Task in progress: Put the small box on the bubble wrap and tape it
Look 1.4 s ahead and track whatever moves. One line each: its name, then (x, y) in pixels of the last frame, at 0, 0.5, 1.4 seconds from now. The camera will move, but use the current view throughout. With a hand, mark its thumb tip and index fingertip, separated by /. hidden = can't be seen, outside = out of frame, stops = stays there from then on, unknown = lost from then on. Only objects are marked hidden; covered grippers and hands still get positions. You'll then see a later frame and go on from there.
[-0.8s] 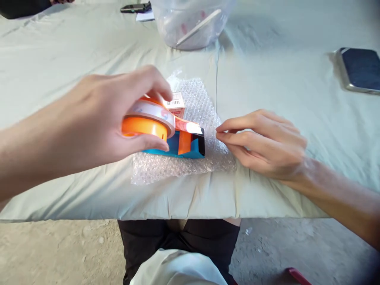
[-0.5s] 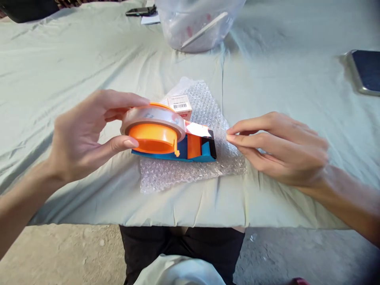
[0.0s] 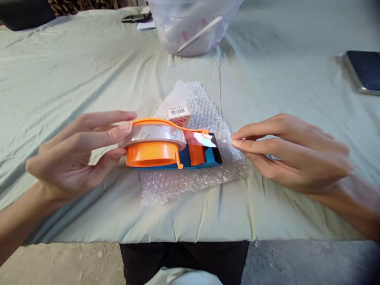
left hand: (122, 147)/(128, 126) (122, 156)/(139, 129) unknown
right hand: (237, 140)/(235, 150) (244, 135)/(238, 147) (245, 135)/(242, 145)

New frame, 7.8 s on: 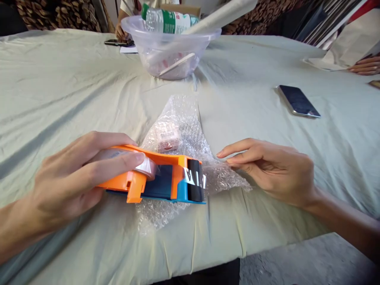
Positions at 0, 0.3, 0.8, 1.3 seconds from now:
orange and blue tape dispenser: (148, 176) (144, 182) (139, 167) (79, 26)
clear bubble wrap sheet: (185, 157) (185, 156) (180, 167) (180, 167)
left hand: (107, 168)/(149, 158) (107, 171)/(153, 169) (98, 155)/(137, 137) outside
right hand: (229, 158)/(228, 169) (234, 147)/(240, 154) (232, 141)/(235, 144) (209, 158)/(202, 156)

